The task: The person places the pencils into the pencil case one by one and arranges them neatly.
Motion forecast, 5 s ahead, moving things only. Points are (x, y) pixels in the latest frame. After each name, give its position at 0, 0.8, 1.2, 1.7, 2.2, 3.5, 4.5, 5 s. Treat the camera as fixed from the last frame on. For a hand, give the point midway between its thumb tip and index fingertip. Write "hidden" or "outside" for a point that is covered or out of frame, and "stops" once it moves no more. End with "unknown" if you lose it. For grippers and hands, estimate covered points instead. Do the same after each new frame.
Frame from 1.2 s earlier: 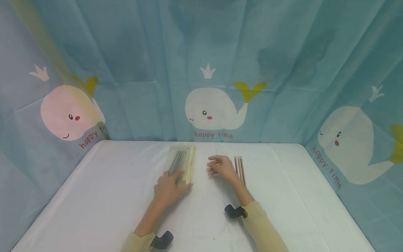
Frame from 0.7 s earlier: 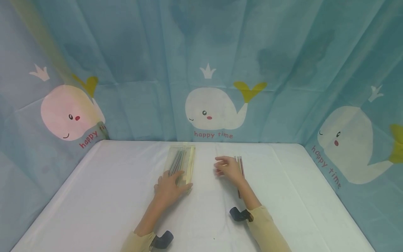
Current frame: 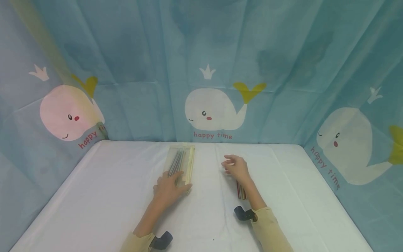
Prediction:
red striped pencil: (238, 181) (238, 181) (235, 179) (232, 179) (230, 179) (227, 177) (212, 176) (204, 175)
right hand: (220, 161) (229, 159) (227, 162) (225, 168) (225, 170) (223, 167) (206, 166) (197, 165)

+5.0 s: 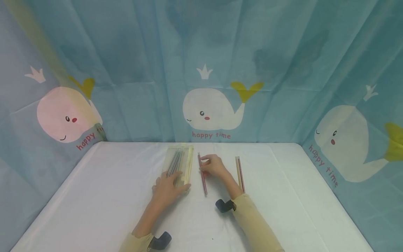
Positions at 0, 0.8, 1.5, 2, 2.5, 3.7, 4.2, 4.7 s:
red striped pencil: (202, 174) (195, 172) (190, 170) (187, 169) (182, 167) (178, 168) stops
right hand: (196, 165) (189, 164) (186, 160) (184, 159) (181, 160) (180, 163) (189, 163) (204, 161)

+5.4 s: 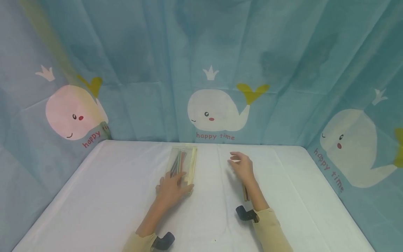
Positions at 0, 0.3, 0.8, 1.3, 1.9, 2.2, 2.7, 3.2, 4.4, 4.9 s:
yellow pencil: (244, 186) (244, 186) (244, 180) (240, 180) (237, 180) (236, 180) (224, 179) (221, 178) (217, 178) (210, 176)
right hand: (227, 158) (234, 158) (237, 161) (233, 165) (230, 170) (231, 170) (232, 169) (220, 169) (213, 171) (205, 168)

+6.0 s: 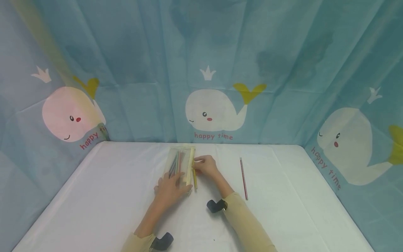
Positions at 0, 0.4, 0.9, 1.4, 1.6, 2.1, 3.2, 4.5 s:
yellow pencil: (195, 172) (191, 171) (188, 170) (184, 168) stops
right hand: (189, 164) (187, 163) (184, 164) (183, 164) (182, 164) (183, 164) (213, 159) (241, 166)

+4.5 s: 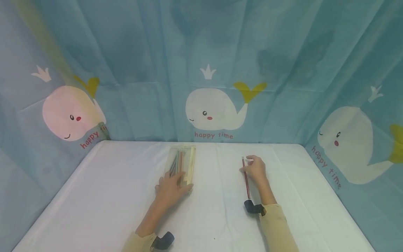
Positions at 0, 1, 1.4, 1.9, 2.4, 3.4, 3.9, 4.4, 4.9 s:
red striped pencil: (246, 178) (243, 176) (239, 175) (230, 174) (222, 176) (207, 172) (199, 171) (194, 171) (190, 169)
right hand: (241, 165) (240, 167) (236, 164) (226, 164) (217, 166) (201, 162) (193, 162) (188, 160) (185, 159)

